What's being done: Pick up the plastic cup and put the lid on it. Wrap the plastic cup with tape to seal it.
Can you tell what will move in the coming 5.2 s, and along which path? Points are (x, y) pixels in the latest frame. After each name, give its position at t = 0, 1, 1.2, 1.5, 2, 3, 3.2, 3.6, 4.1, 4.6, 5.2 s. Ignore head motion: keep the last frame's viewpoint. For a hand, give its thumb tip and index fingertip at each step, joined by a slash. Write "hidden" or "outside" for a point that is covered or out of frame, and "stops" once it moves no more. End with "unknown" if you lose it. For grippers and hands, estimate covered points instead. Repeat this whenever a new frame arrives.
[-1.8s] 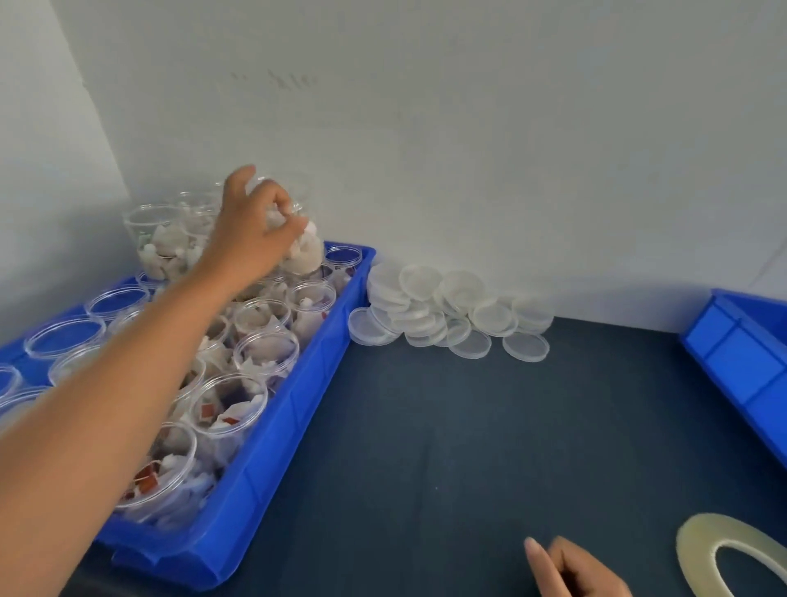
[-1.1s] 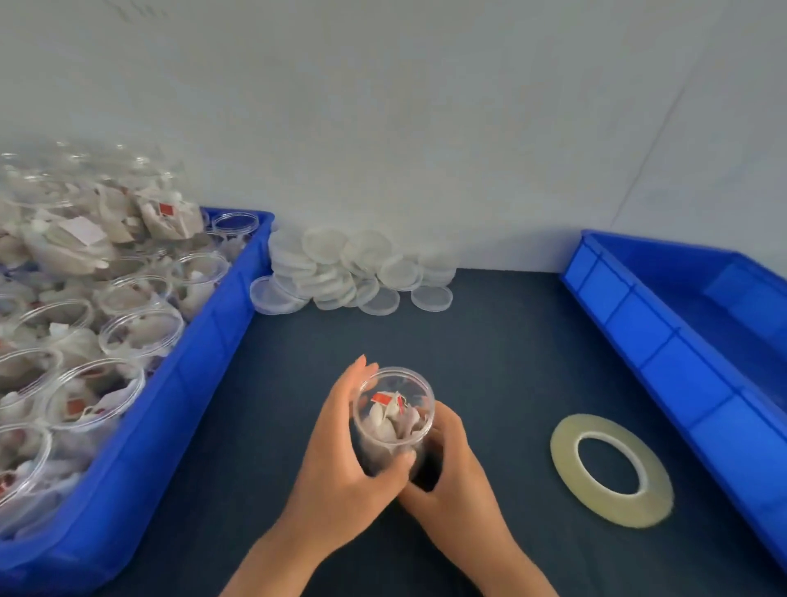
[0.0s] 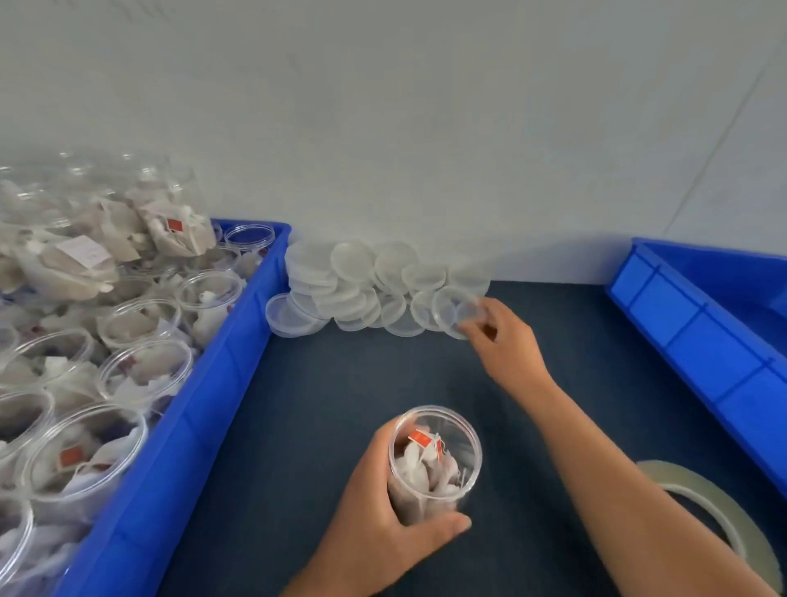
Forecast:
clear plastic cup of tea bags: (432, 466) (446, 503) (442, 489) (442, 496) (467, 530) (483, 565) (482, 551) (477, 537) (471, 557) (449, 553) (465, 569)
translucent round lid: (457, 310) (446, 464) (443, 455) (444, 456) (468, 498) (475, 527) (481, 513) (465, 511) (466, 523) (443, 504) (447, 494)
yellowish tape roll: (701, 529) (701, 529) (701, 529) (701, 529) (701, 529) (701, 529) (701, 529) (701, 529) (701, 529) (701, 529) (658, 542)
left hand: (465, 528)/(432, 424) (442, 426)/(457, 401) (442, 396)/(453, 374) (488, 424)/(453, 418) (482, 581)/(522, 474) (532, 592)/(494, 481) (554, 580)/(473, 436) (511, 569)/(482, 447) (521, 595)/(489, 454) (496, 573)/(445, 430) (539, 563)/(530, 522)
right hand: (467, 326)/(468, 320) (497, 494)/(470, 442) (428, 531)/(466, 434) (416, 510)/(454, 439) (420, 585)/(451, 469) outside/(479, 510) outside/(481, 503) (430, 590)/(478, 479) outside/(467, 499) (572, 523)/(601, 484) (653, 576)/(666, 567)

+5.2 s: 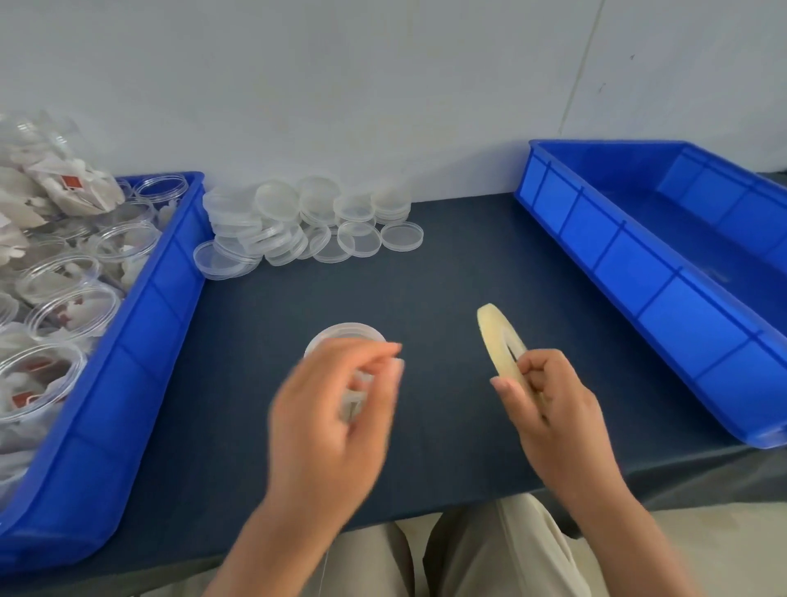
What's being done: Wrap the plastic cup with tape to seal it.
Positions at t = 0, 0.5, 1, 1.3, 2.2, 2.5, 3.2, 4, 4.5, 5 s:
clear plastic cup of tea bags: (349, 384) (349, 384) (349, 384) (349, 384) (349, 384) (349, 384) (349, 384) (344, 387) (342, 384) (316, 398)
translucent round lid: (346, 347) (346, 347) (346, 347) (346, 347) (346, 347) (346, 347) (346, 347) (347, 354) (345, 351) (327, 338)
yellowish tape roll: (510, 358) (458, 384) (443, 388) (437, 392) (441, 394) (429, 421) (454, 393) (426, 376) (431, 370) (404, 375)
left hand: (390, 365)/(386, 342) (435, 399)/(418, 352) (394, 370)/(403, 346) (387, 370)/(394, 358) (396, 381)/(387, 374) (394, 393)/(394, 400) (375, 425)/(339, 405) (374, 387)/(320, 331) (370, 382)/(320, 322) (339, 355)/(315, 314)
right hand: (495, 374)/(515, 373) (423, 442)/(454, 426) (412, 453)/(454, 425) (414, 437)/(446, 411) (414, 430)/(440, 367) (429, 440)/(416, 374) (402, 406)/(394, 405) (390, 382)/(392, 387) (386, 378)/(388, 383) (365, 356)/(370, 377)

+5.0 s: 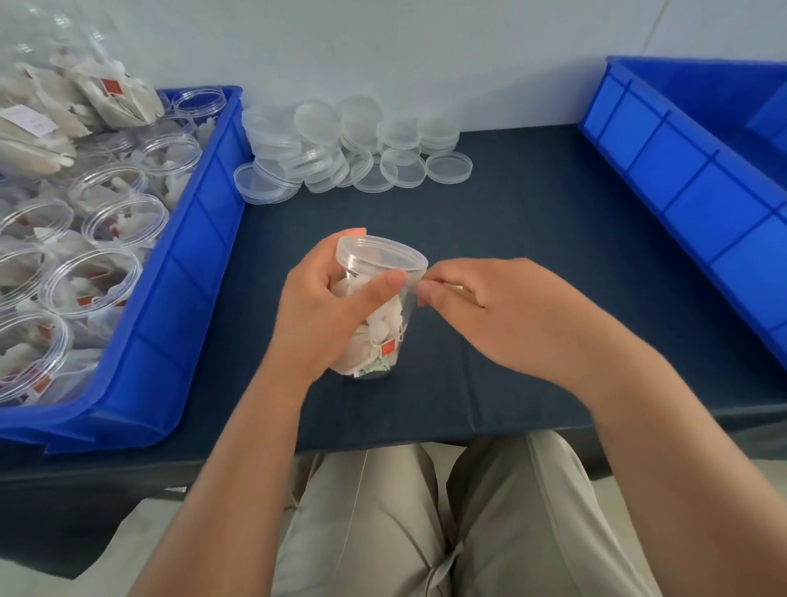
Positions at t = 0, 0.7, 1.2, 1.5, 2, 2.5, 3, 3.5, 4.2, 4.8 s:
clear plastic cup of tea bags: (374, 310) (358, 353) (382, 354) (386, 340) (360, 354) (382, 333) (375, 330) (378, 348) (382, 344) (348, 366)
translucent round lid: (381, 255) (374, 279) (405, 288) (397, 279) (379, 286) (400, 263) (390, 263) (383, 264) (376, 279) (348, 290)
yellowish tape roll: (465, 294) (507, 345) (490, 355) (477, 344) (476, 331) (481, 331) (476, 304) (484, 321) (481, 306) (469, 329)
left hand: (396, 271)/(367, 233) (343, 266)/(395, 297) (366, 256)/(398, 279) (352, 244)/(378, 246) (393, 266)/(381, 297) (384, 232)/(410, 269) (401, 262)/(396, 250) (357, 259)/(427, 300) (394, 281)/(355, 228) (340, 287)/(363, 271)
right hand: (424, 274)/(424, 299) (454, 297)/(435, 321) (446, 304)/(432, 333) (431, 298)/(425, 328) (445, 295)/(439, 319) (439, 278)/(434, 306) (440, 266)/(435, 289) (439, 276)/(421, 302) (426, 287)/(427, 303) (430, 301)/(421, 314)

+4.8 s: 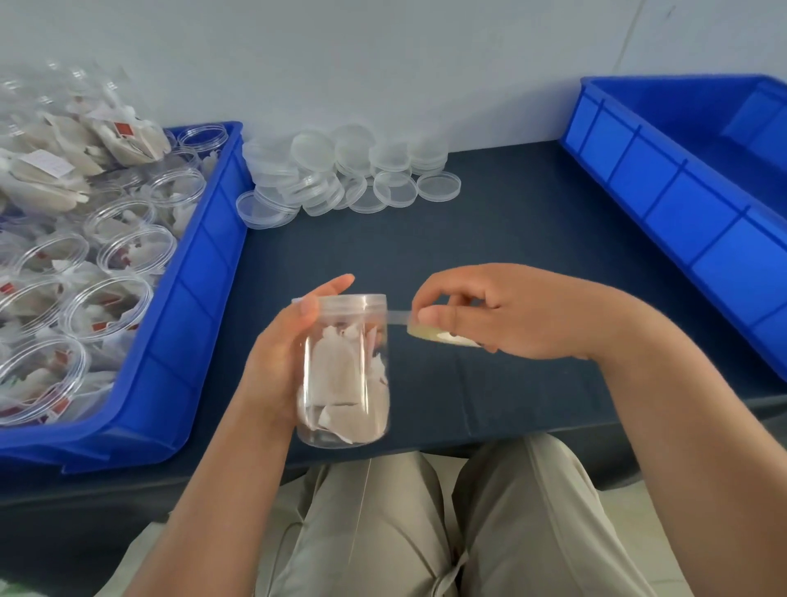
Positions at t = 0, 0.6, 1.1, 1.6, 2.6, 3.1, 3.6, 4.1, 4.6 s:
clear plastic cup of tea bags: (343, 372) (370, 361) (353, 360) (349, 380) (345, 366) (327, 360) (342, 377) (355, 373) (347, 382)
translucent round lid: (342, 304) (373, 296) (354, 295) (351, 309) (341, 294) (318, 284) (338, 301) (359, 306) (351, 314)
yellowish tape roll: (455, 335) (459, 306) hidden hidden (448, 310) (451, 322) (454, 314) (449, 332) (453, 345)
left hand: (334, 301)/(358, 286) (332, 275)/(364, 270) (338, 291)/(339, 268) (325, 295)/(366, 307) (343, 298)/(358, 284) (298, 287)/(343, 297) (307, 283)/(347, 328) (350, 314)/(365, 293) (343, 323)/(350, 314)
right hand: (417, 311)/(410, 323) (417, 297)/(418, 316) (409, 301)/(400, 309) (424, 314)/(402, 326) (404, 332)/(393, 300) (424, 327)/(405, 324) (417, 305)/(406, 321) (410, 309)/(404, 337) (413, 312)/(403, 339)

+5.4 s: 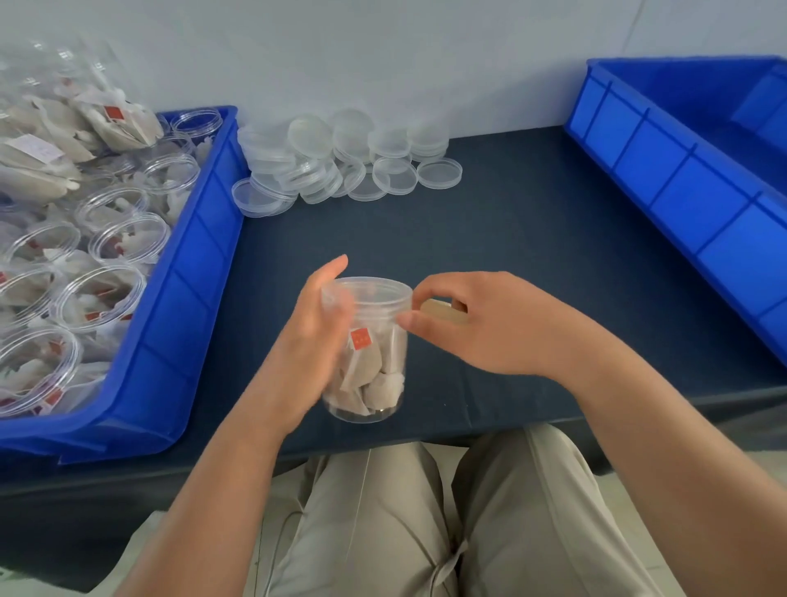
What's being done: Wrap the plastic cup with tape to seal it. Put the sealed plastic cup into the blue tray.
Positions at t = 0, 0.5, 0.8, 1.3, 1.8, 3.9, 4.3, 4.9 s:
clear plastic cup of tea bags: (366, 352) (285, 306) (295, 319) (379, 332) (396, 344) hidden hidden hidden
translucent round lid: (368, 295) (269, 230) (278, 255) (371, 281) (386, 284) hidden hidden hidden
yellowish tape roll: (448, 311) (481, 295) (517, 291) (546, 278) (548, 284) stops
left hand: (355, 284)/(350, 249) (246, 231)/(313, 241) (279, 250)/(301, 250) (363, 290)/(343, 238) (369, 283)/(367, 251) (261, 342)/(287, 339) (108, 294)/(114, 304) (16, 302)/outside
right hand: (396, 303)/(406, 312) (451, 323)/(442, 288) (512, 264)/(485, 247) (499, 299)/(506, 273) (419, 304)/(433, 314) (730, 205)/(762, 162) (433, 271)/(431, 265) (386, 311)/(383, 314)

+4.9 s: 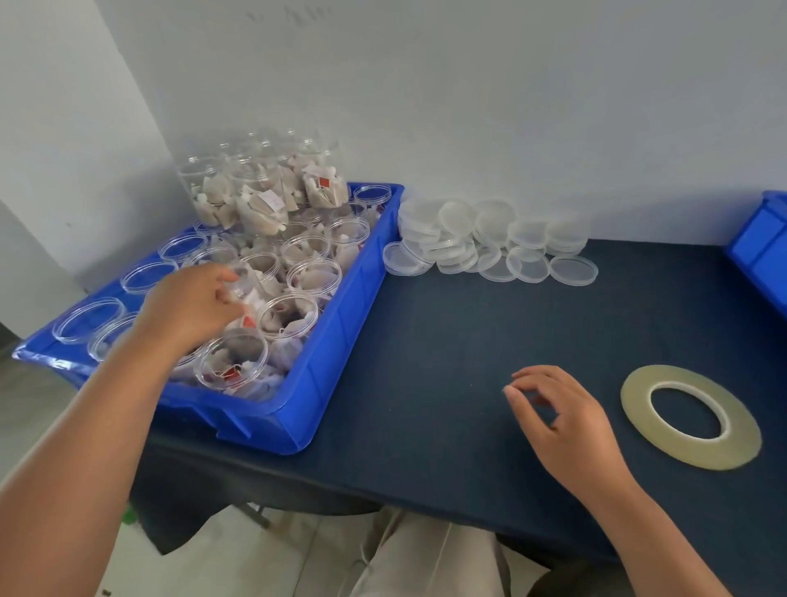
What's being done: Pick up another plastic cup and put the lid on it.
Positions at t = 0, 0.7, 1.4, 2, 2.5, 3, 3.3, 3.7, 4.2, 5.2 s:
clear plastic cup of tea bags: (234, 308) (482, 337) (484, 350) (485, 355) (487, 365) (484, 381) (484, 381) (504, 379) (509, 387) (532, 426)
translucent round lid: (528, 263) (528, 263) (538, 249) (555, 368) (560, 418) (492, 351) (491, 353) (510, 349) (512, 362) (520, 400)
left hand: (237, 306)/(232, 282) (483, 361)/(480, 358) (521, 396)/(467, 309) (519, 390)/(465, 314) (518, 392)/(466, 321) (515, 402)/(484, 336) (523, 416)/(496, 333) (565, 386)/(521, 283) (530, 410)/(547, 322) (555, 478)/(541, 379)
right hand: (516, 395)/(507, 395) (470, 380)/(506, 319) (515, 288)/(526, 280) (552, 333)/(550, 330) (517, 425)/(550, 371) (453, 367)/(467, 312) (443, 372)/(466, 308) (479, 432)/(533, 347) (473, 417)/(504, 354) (478, 452)/(512, 379)

